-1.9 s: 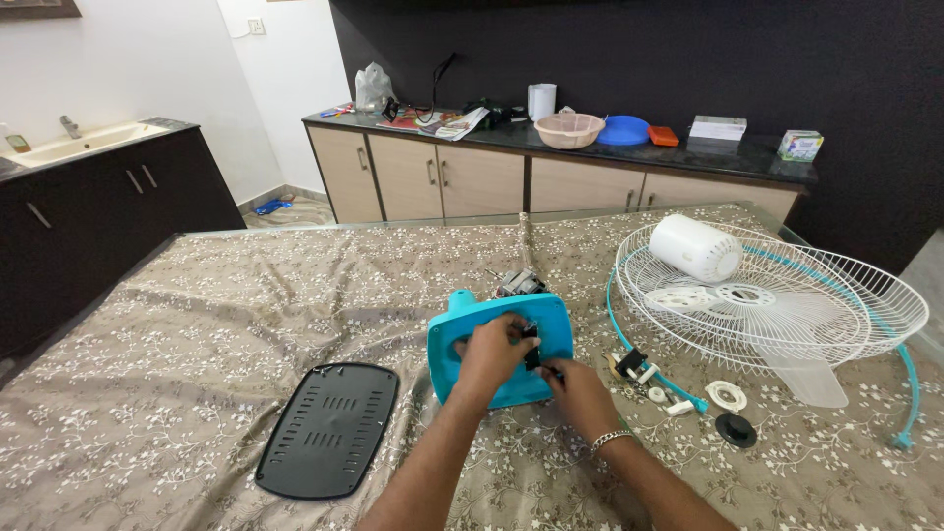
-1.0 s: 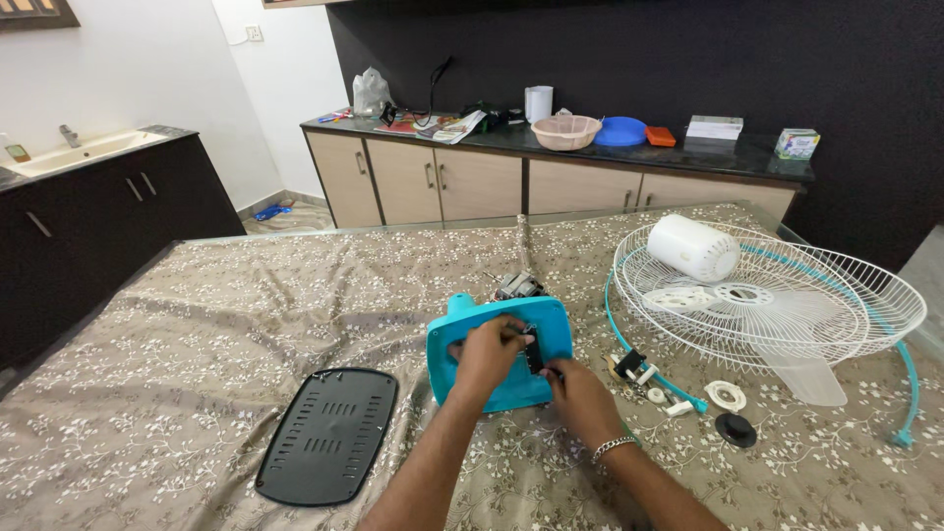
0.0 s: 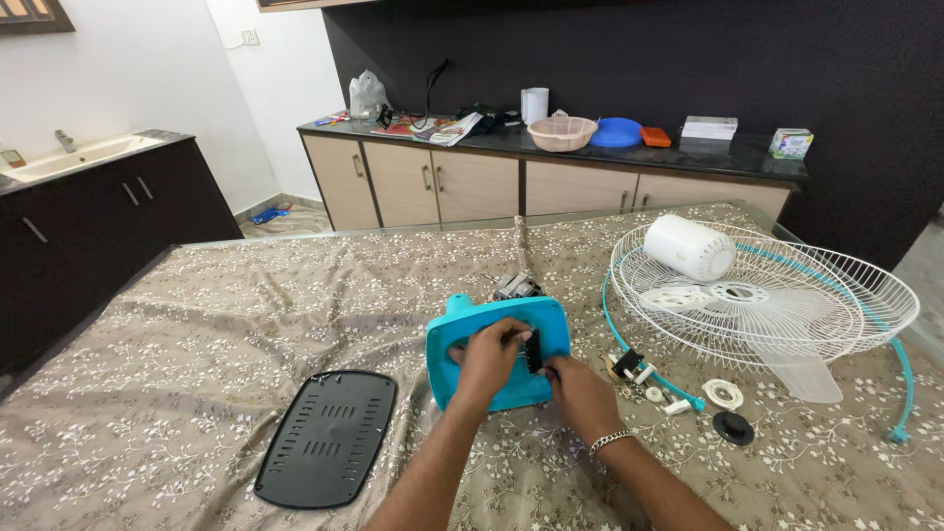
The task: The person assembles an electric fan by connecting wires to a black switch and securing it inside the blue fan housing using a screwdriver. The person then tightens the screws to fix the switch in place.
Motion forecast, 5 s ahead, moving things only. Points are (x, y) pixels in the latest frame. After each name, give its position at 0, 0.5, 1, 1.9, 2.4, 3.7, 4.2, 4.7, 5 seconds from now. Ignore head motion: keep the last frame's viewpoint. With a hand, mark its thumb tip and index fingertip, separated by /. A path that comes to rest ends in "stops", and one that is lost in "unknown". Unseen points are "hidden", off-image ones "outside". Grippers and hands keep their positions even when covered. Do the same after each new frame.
left hand: (528, 336)/(525, 329) (529, 334)/(528, 317) (538, 353)/(525, 318) (537, 354)/(525, 321) (537, 357)/(527, 327) (534, 355)/(526, 325) stops
right hand: (545, 370)/(548, 366) (547, 369)/(551, 363) (569, 355)/(574, 352) (562, 366)/(571, 364) (549, 340)/(540, 334) (537, 330)/(538, 328) (534, 329)/(538, 328) (531, 336)/(536, 325) (529, 337)/(543, 331)

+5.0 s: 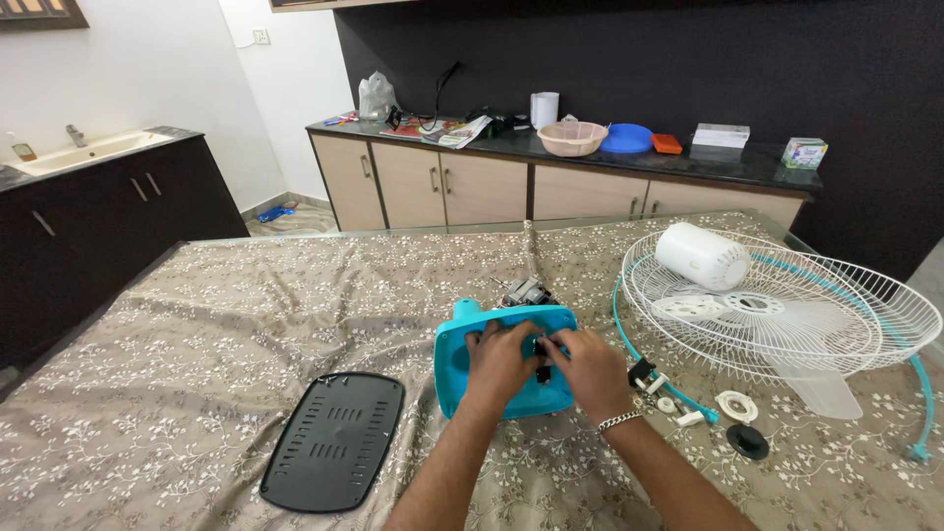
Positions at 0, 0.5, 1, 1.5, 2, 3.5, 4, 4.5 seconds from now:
green-handled screwdriver: hidden hidden hidden hidden (631, 434) (574, 366) stops
right hand: (543, 347)/(556, 341) (542, 346)/(556, 341) (543, 345)/(556, 338) (541, 339)/(557, 337) (598, 383)/(622, 372) (563, 372)/(571, 353) stops

